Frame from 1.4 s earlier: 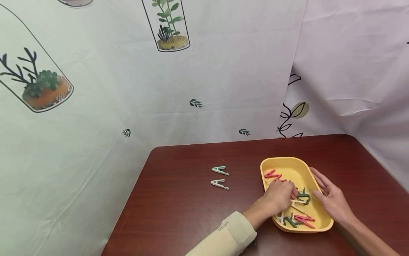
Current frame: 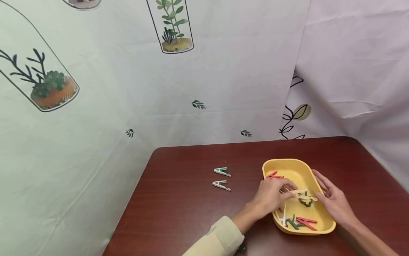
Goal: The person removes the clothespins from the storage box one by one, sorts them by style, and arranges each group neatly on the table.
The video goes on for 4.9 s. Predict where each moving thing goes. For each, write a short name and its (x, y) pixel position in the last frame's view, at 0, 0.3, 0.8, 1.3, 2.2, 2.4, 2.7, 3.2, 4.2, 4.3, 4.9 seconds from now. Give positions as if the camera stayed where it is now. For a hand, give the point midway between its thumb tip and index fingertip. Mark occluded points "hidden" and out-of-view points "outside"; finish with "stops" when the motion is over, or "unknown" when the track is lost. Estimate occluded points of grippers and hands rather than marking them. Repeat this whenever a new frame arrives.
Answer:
pale yellow clothespin: (304, 195) (286, 182) (267, 168) (247, 169) (222, 187) (221, 192) (221, 198) stops
left hand: (297, 194) (286, 183) (263, 171) (239, 170) (212, 185) (211, 189) (211, 195) stops

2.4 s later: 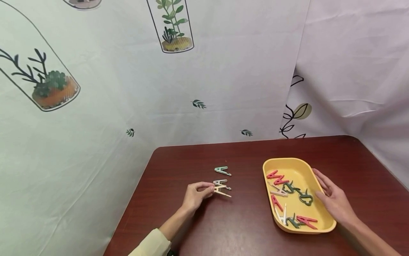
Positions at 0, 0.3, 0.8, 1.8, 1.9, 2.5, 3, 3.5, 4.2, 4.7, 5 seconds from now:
pale yellow clothespin: (221, 191) (221, 197) stops
left hand: (212, 188) (212, 194) (214, 197) (213, 196) (213, 196) (212, 195) (210, 185) (221, 170) (250, 162) (273, 170) (282, 175)

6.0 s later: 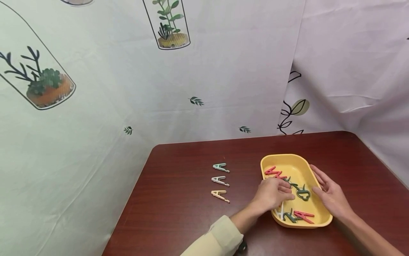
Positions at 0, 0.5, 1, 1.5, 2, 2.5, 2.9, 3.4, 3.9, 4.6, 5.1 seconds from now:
white clothespin: (281, 213) (281, 213) (283, 212) (286, 212) (290, 211) (293, 209) (293, 202) (283, 189) (265, 183) (226, 184) (214, 197)
left hand: (294, 195) (291, 201) (285, 201) (287, 199) (295, 200) (296, 199) (294, 192) (280, 177) (255, 171) (219, 175) (212, 191)

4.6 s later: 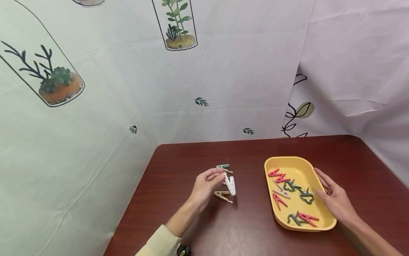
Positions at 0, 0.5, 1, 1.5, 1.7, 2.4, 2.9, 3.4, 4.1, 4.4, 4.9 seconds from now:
white clothespin: (230, 185) (218, 198) (221, 208) (220, 220) (218, 221) (220, 220) (221, 215) (221, 210) stops
left hand: (223, 176) (216, 191) (223, 210) (222, 211) (215, 206) (214, 215) (212, 211) (211, 207) (209, 206) (203, 192) (210, 161)

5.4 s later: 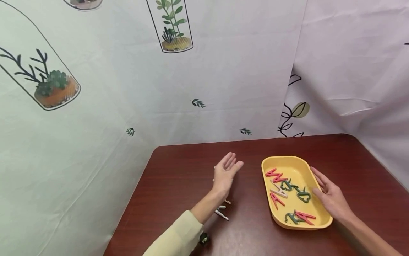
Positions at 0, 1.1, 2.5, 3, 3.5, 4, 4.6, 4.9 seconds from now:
pale pink clothespin: (280, 192) hidden (293, 194) (297, 198) (300, 200) (304, 203) (305, 191) (303, 185)
left hand: (235, 158) (291, 179) (300, 192) (298, 196) unknown

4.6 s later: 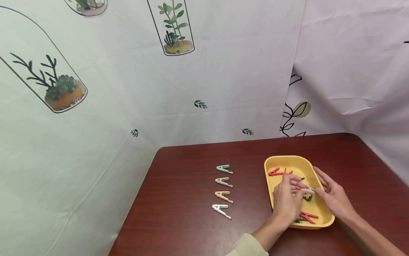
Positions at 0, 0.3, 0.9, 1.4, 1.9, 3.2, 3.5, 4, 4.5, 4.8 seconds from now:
pale pink clothespin: (307, 190) (304, 184) (283, 177) (259, 181) (240, 191) (223, 211) (223, 215) (222, 222) (222, 231) (220, 237)
left hand: (304, 186) (300, 181) (279, 176) (253, 181) (235, 194) (216, 211) (215, 213) (214, 218) (215, 224) (217, 228)

